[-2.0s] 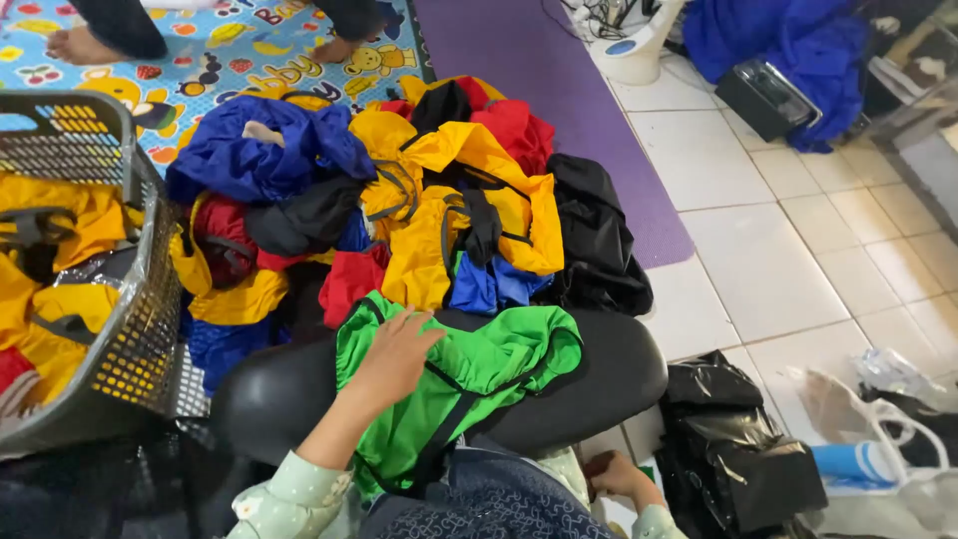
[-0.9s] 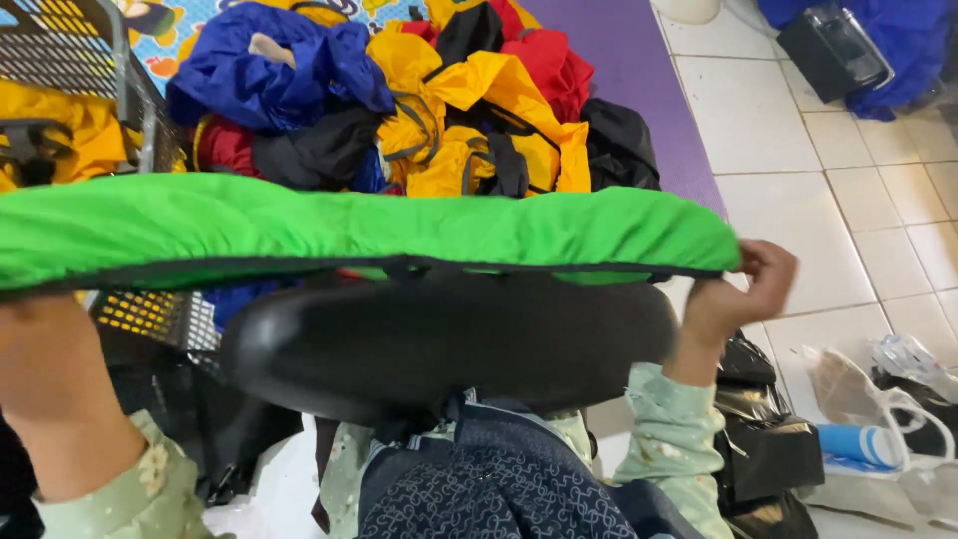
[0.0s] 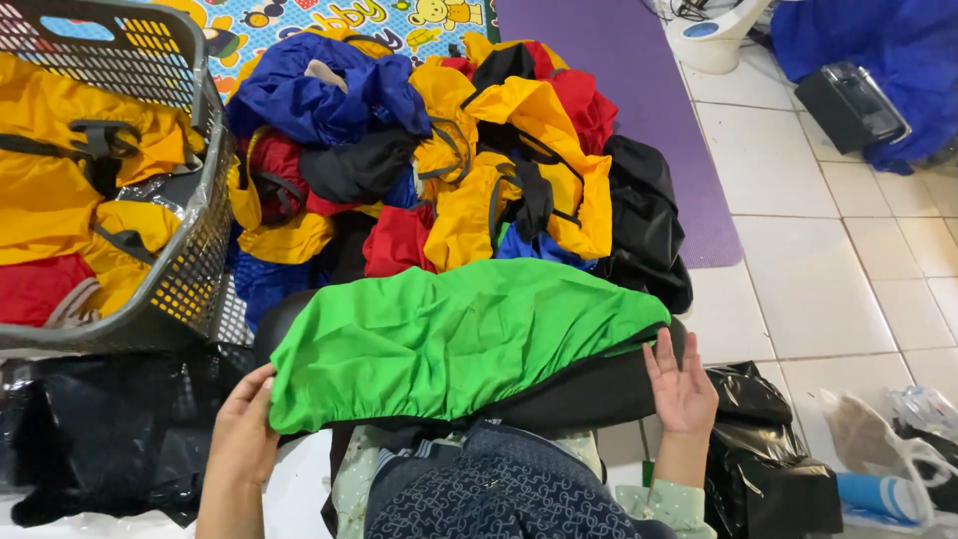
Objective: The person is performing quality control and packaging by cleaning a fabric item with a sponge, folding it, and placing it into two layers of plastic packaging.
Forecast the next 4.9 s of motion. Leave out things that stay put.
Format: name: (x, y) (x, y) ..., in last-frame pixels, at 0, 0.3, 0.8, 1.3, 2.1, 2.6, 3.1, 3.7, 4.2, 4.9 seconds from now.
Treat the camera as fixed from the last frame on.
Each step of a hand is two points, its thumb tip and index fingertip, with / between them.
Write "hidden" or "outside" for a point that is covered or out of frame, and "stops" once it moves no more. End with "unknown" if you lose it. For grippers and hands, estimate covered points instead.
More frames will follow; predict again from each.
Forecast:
green fabric cover: (464, 341) (469, 339) (502, 346) (471, 353) (449, 328) (448, 324) (480, 305) (475, 300) (472, 314) (468, 359)
black oval padded form: (516, 404) (516, 404) (516, 404) (516, 404) (516, 404) (516, 404) (509, 281) (488, 274) (482, 322) hidden
left hand: (272, 381)/(277, 364) (289, 372)/(291, 356) (216, 372)/(227, 347) (236, 350)/(234, 339) (239, 325)/(233, 319) (240, 271)/(237, 271) (283, 251)/(281, 250) (287, 250)/(291, 250) (261, 284)/(258, 280) (289, 365)/(290, 363)
right hand: (696, 356)/(691, 336) (681, 334)/(662, 321) (719, 361)/(724, 351) (695, 342)/(682, 333) (663, 334)/(656, 336) (665, 342)/(650, 341) (707, 385)/(690, 379) (702, 387)/(685, 386) (685, 396)/(676, 397) (699, 409)/(690, 401)

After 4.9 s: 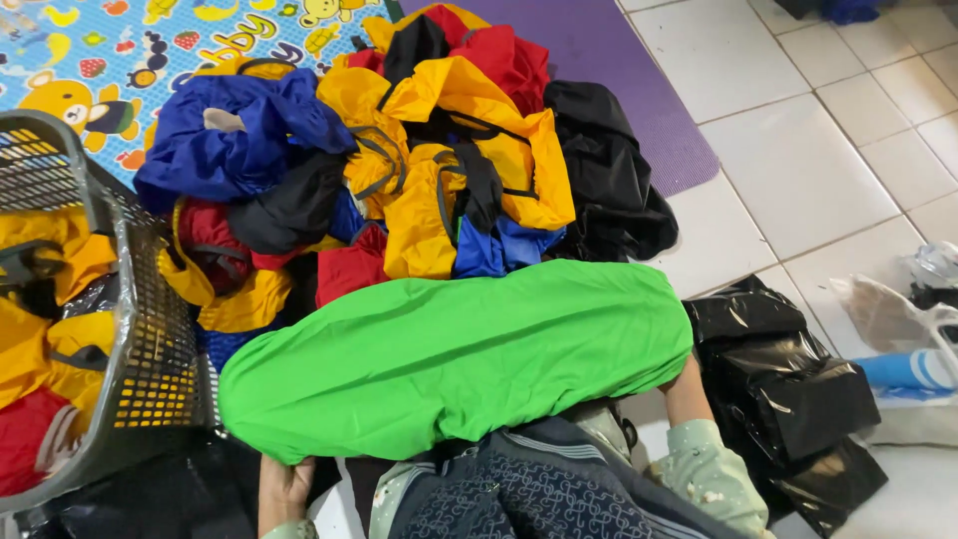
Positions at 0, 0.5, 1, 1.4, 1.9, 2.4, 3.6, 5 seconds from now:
yellow sponge: (650, 477) (650, 477) (650, 477) (650, 477) (650, 477) hidden (640, 249) (510, 302)
left hand: (287, 420)/(289, 416) (269, 409)/(278, 405) (272, 431)/(283, 428) (301, 463)/(278, 469) (382, 464)/(356, 384) (409, 296)/(378, 288) (470, 344)/(471, 340) (478, 346)/(483, 291)
right hand: (696, 339)/(686, 333) (573, 375)/(576, 352) (543, 416)/(549, 388) (539, 427)/(546, 419) (710, 389)/(698, 386) (639, 471)/(646, 475) (631, 281)/(633, 253) (526, 323)/(527, 304)

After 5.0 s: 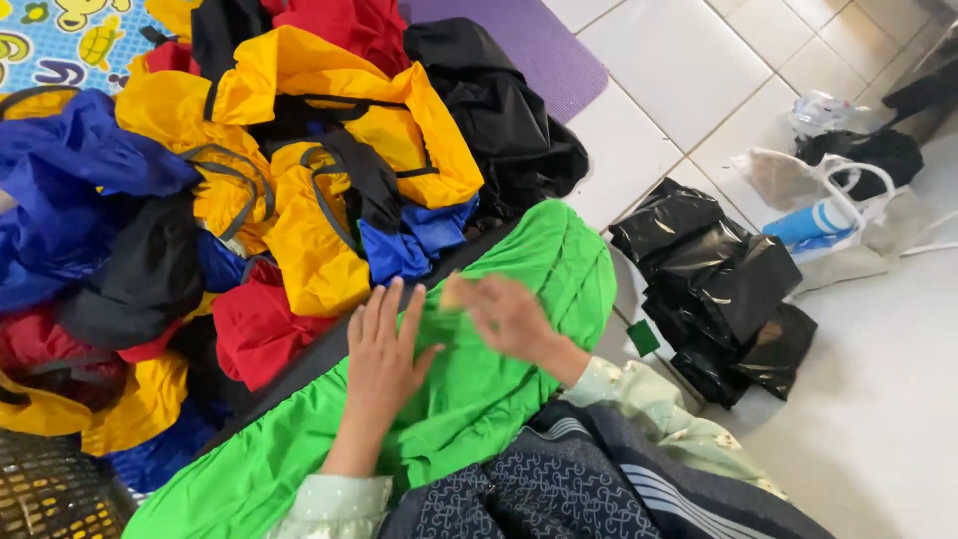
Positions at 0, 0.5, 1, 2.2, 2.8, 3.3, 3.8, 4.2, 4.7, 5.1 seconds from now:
green fabric cover: (412, 382) (416, 379) (415, 386) (413, 360) (386, 389) (379, 395) (383, 389) (397, 375) (401, 393) (403, 378)
yellow sponge: (454, 293) (566, 196) (515, 229) (502, 351) (464, 308) (484, 221) (492, 201) (289, 398) (488, 247) (317, 431)
left hand: (436, 351)/(420, 295) (427, 334)/(428, 331) (397, 341)/(383, 326) (476, 339)/(468, 294) (453, 365)/(452, 369) (457, 366)/(456, 370) (446, 372)/(449, 376) (249, 447)/(185, 450) (216, 471)/(181, 473) (187, 457)/(181, 458)
right hand: (477, 308)/(472, 288) (562, 215)/(560, 202) (535, 232)/(519, 216) (493, 335)/(480, 321) (463, 334)/(453, 282) (492, 232)/(487, 207) (500, 193)/(512, 184) (315, 410)/(290, 401) (501, 236)/(508, 235) (348, 416)/(345, 404)

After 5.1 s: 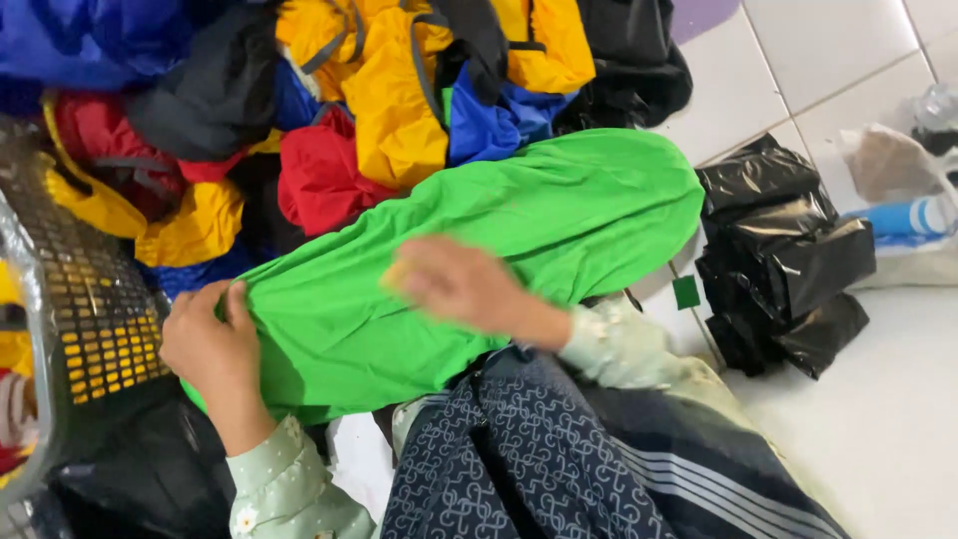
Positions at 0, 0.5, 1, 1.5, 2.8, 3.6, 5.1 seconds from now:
yellow sponge: (395, 277) (394, 288) (393, 299) (708, 158) (610, 199) (578, 234) (223, 355)
left hand: (234, 287)/(228, 287) (204, 265)/(184, 265) (437, 330)/(419, 302) (388, 312)/(366, 292) (497, 326)/(480, 283) (504, 348)/(481, 312) (209, 339)/(204, 366)
right hand: (415, 277)/(407, 269) (613, 179)/(613, 182) (411, 295)/(406, 285) (705, 158)/(718, 153) (618, 205)/(613, 204) (566, 230)/(596, 224) (517, 259)/(520, 254)

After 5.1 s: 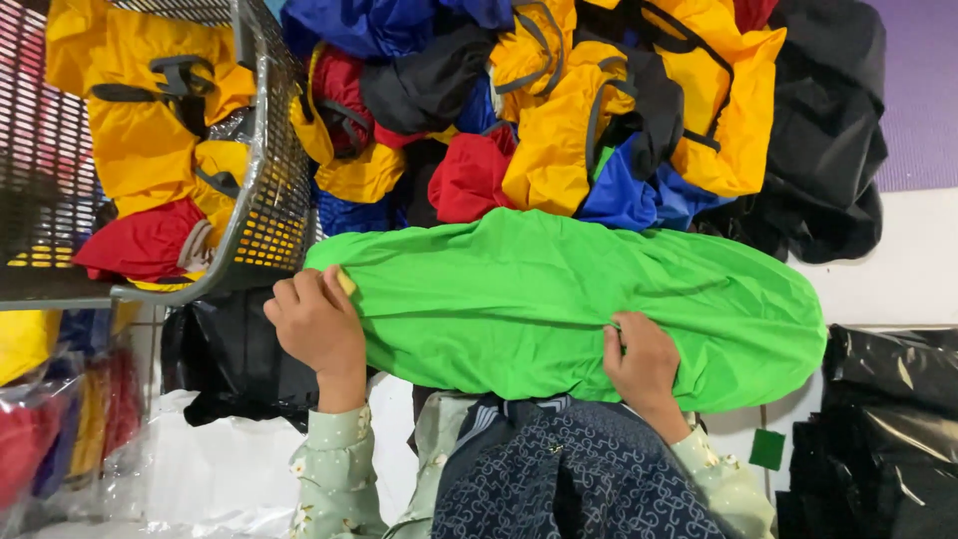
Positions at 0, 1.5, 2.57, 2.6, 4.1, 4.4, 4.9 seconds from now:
green fabric cover: (561, 307) (563, 319) (546, 309) (547, 310) (524, 309) (527, 309) (544, 308)
yellow sponge: (344, 281) (313, 259) (556, 290) (557, 290) (565, 298) (428, 294) (512, 277)
left hand: (342, 266)/(328, 283) (308, 238)/(288, 254) (545, 300)/(536, 280) (557, 308)/(554, 294) (560, 307)/(548, 289) (436, 298)/(421, 296) (515, 298)/(499, 271)
right hand: (609, 325)/(614, 321) (618, 326)/(623, 352) (609, 325)/(617, 340) (609, 325)/(617, 340) (610, 323)/(619, 338) (605, 324)/(615, 339) (604, 320)/(607, 319)

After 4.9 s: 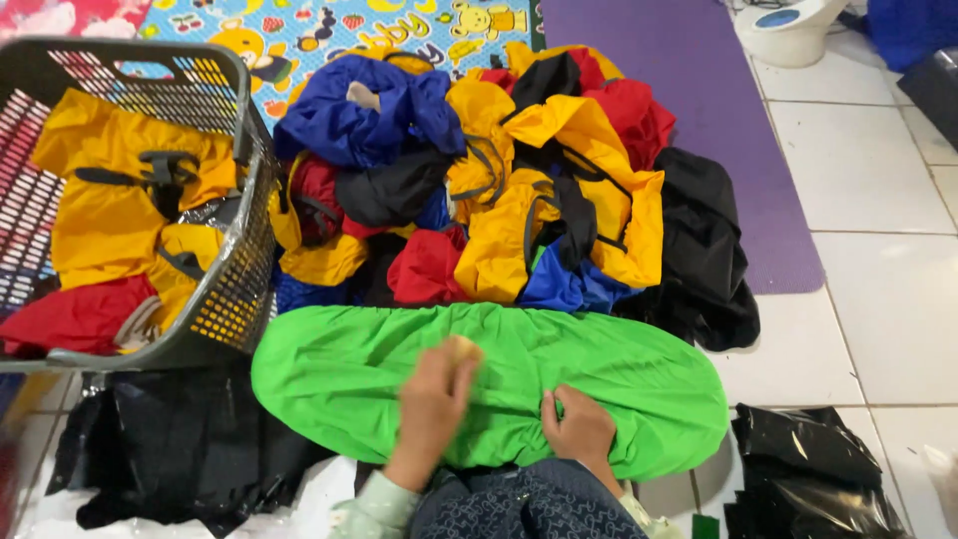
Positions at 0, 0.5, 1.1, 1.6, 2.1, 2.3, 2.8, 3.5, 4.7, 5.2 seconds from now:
yellow sponge: (465, 352) (269, 322) (426, 342) (495, 357) (535, 413) (541, 411) (535, 405) (575, 362) (496, 376) (729, 365)
left hand: (468, 371)/(454, 347) (293, 327)/(273, 327) (428, 342)/(423, 342) (497, 369)/(487, 349) (538, 409)/(523, 360) (370, 347)/(340, 320) (242, 351)/(284, 343) (454, 397)/(447, 356) (508, 427)/(497, 359) (484, 404)/(488, 401)
right hand: (548, 399)/(552, 400) (548, 396)/(561, 419) (548, 407)/(554, 405) (551, 405)/(566, 389) (541, 421)/(545, 391) (537, 423)/(547, 395) (520, 423)/(533, 383) (573, 365)/(581, 397) (512, 388)/(528, 400) (711, 369)/(717, 390)

